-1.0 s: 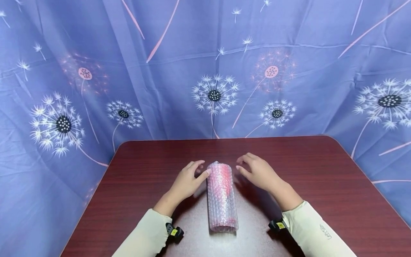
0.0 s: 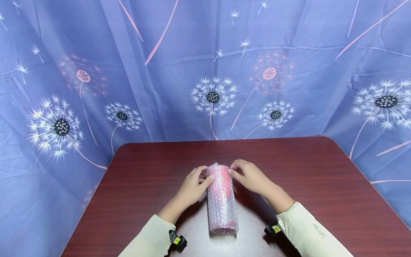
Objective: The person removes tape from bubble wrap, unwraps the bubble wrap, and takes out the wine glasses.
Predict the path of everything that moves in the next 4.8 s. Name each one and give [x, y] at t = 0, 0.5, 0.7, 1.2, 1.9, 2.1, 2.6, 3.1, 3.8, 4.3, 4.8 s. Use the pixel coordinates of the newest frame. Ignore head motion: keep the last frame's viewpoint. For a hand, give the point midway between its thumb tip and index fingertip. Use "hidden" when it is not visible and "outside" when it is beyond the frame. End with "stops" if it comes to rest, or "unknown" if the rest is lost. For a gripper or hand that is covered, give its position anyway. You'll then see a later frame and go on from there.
pink bubble-wrapped wine glass: [222, 199] [219, 191] [218, 189] [215, 188] [210, 184] stops
left hand: [213, 172] [211, 163] [210, 163] [209, 161] [207, 158] [206, 157] [207, 158] stops
right hand: [232, 172] [231, 164] [231, 163] stops

